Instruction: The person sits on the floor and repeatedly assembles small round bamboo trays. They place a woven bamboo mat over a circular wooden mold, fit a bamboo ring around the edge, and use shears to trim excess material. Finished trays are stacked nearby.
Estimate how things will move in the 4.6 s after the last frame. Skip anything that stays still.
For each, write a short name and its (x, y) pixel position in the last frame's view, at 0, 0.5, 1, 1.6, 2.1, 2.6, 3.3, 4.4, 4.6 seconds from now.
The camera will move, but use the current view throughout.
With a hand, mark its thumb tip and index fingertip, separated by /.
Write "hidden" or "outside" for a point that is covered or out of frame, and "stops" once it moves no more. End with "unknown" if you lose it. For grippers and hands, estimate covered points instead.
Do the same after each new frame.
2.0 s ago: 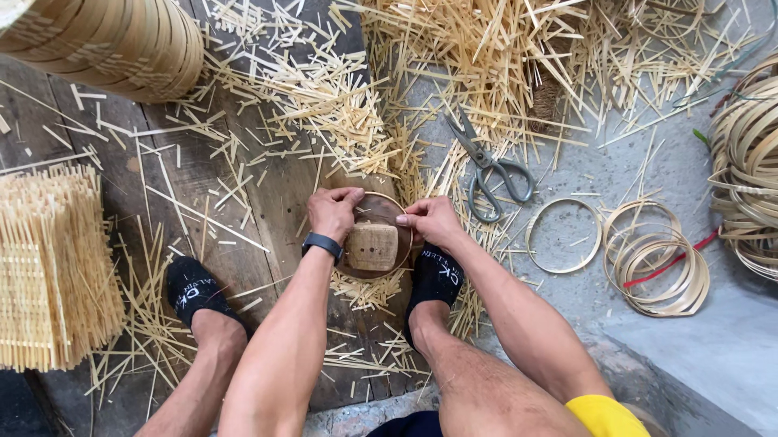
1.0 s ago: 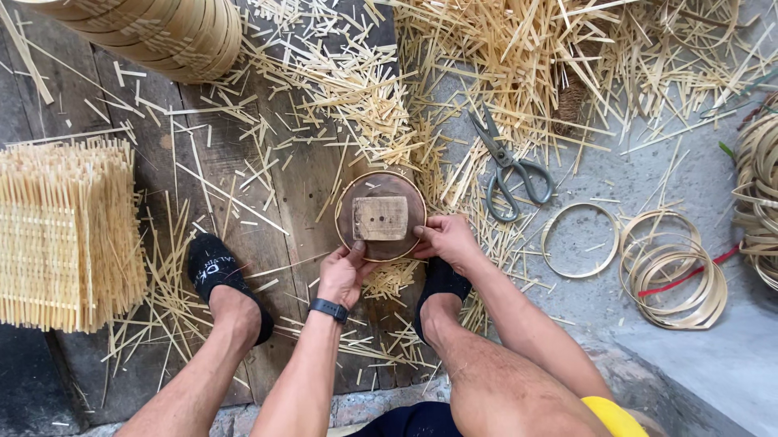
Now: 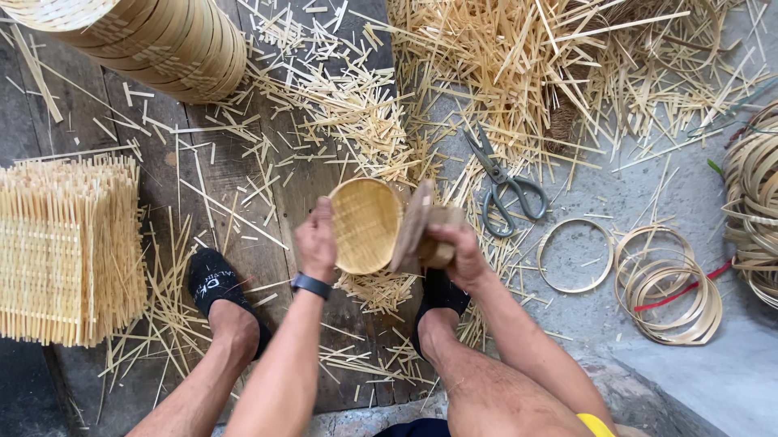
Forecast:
round wooden mold with block handle: (421, 229) (498, 210) (493, 206) (494, 202) (415, 207) (368, 210) (362, 204) stops
small round bamboo tray: (363, 226) (346, 212) outside outside outside stops
woven bamboo mat: (43, 257) (43, 257) (43, 257) (43, 257) (43, 257) (43, 257) (8, 254) (3, 254) (2, 249)
left hand: (322, 203)/(334, 221) (392, 229)/(384, 209) (104, 4)/outside outside (357, 191)/(347, 177) (146, 231)/(65, 209) (79, 281)/(28, 269) (99, 278)/(55, 253) (41, 285)/outside
right hand: (429, 229)/(431, 208) (483, 219)/(518, 183) (480, 214)/(515, 179) (480, 215)/(517, 176) (461, 191)/(442, 178) (399, 226)/(398, 241) (398, 234)/(397, 243) (395, 231)/(394, 240) (404, 226)/(400, 230)

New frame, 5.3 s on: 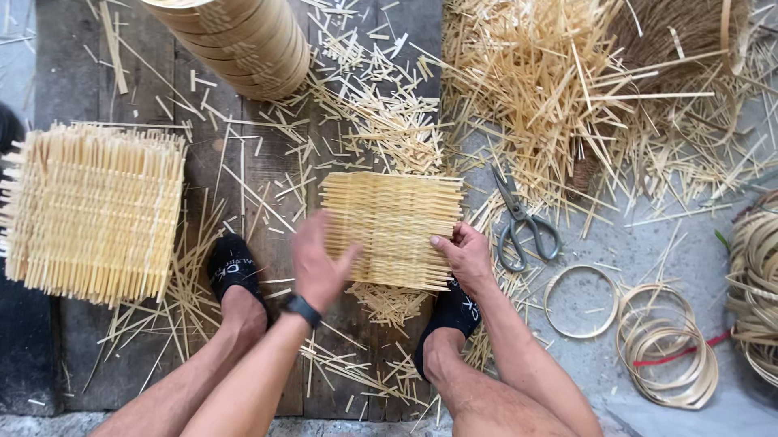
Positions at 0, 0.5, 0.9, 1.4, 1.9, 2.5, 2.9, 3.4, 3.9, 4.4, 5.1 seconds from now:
woven bamboo mat: (391, 229) (400, 223) (410, 232) stops
thin bamboo ring: (581, 301) (581, 301) (611, 325) (595, 332) (428, 395) (415, 295) (424, 292) (404, 242) stops
left hand: (355, 253)/(328, 224) (353, 232)/(346, 224) (351, 230)/(318, 201) (496, 301)/(496, 268) (340, 210)/(382, 246) (330, 206)/(336, 236) (364, 211)/(354, 240) (360, 224)/(356, 219) (366, 230)/(360, 222) (365, 233)/(358, 225) (367, 237)/(359, 229)
right hand: (433, 240)/(435, 230) (463, 243)/(472, 233) (559, 314)/(579, 316) (570, 319)/(574, 303) (345, 324)/(368, 296) (493, 234)/(457, 243) (461, 230)/(460, 265) (447, 232)/(452, 227) stops

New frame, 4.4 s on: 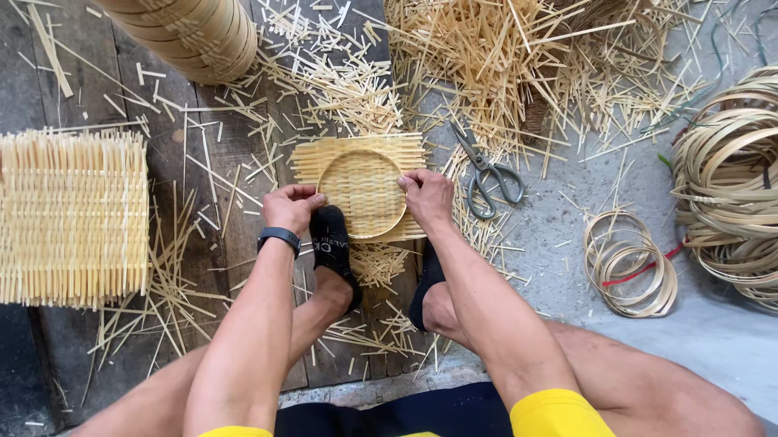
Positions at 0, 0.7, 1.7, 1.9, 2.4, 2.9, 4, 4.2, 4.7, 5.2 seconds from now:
round wooden mold with block handle: hidden hidden hidden hidden (436, 247) (436, 247) (360, 206) (365, 211) (371, 214) (372, 213)
woven bamboo mat: (360, 188) (360, 188) (367, 198) (368, 198) (363, 200) (364, 203) (371, 189) (376, 194) stops
thin bamboo ring: (361, 194) (362, 195) (367, 186) (368, 188) (365, 198) (373, 207) hidden hidden hidden hidden
large metal shears: (483, 168) (483, 168) (483, 168) (483, 168) (483, 168) (483, 168) (475, 224) (457, 212) (443, 200) (431, 190)
left hand: (320, 198)/(312, 191) (322, 200)/(313, 194) (359, 144)/(358, 148) (358, 147)/(359, 151) (356, 140)/(347, 167) (370, 168)/(355, 161) (384, 221)/(378, 169) (382, 227)/(375, 171) (375, 233)/(385, 183) (394, 226)/(391, 179)
right hand: (401, 180)/(404, 178) (397, 182)/(404, 176) (372, 142)/(380, 160) (375, 145)/(385, 175) (536, 151)/(554, 163) (574, 283)/(577, 289) (463, 240)/(479, 240) (454, 232)/(472, 214) (458, 206)/(470, 202) (445, 202)/(464, 193)

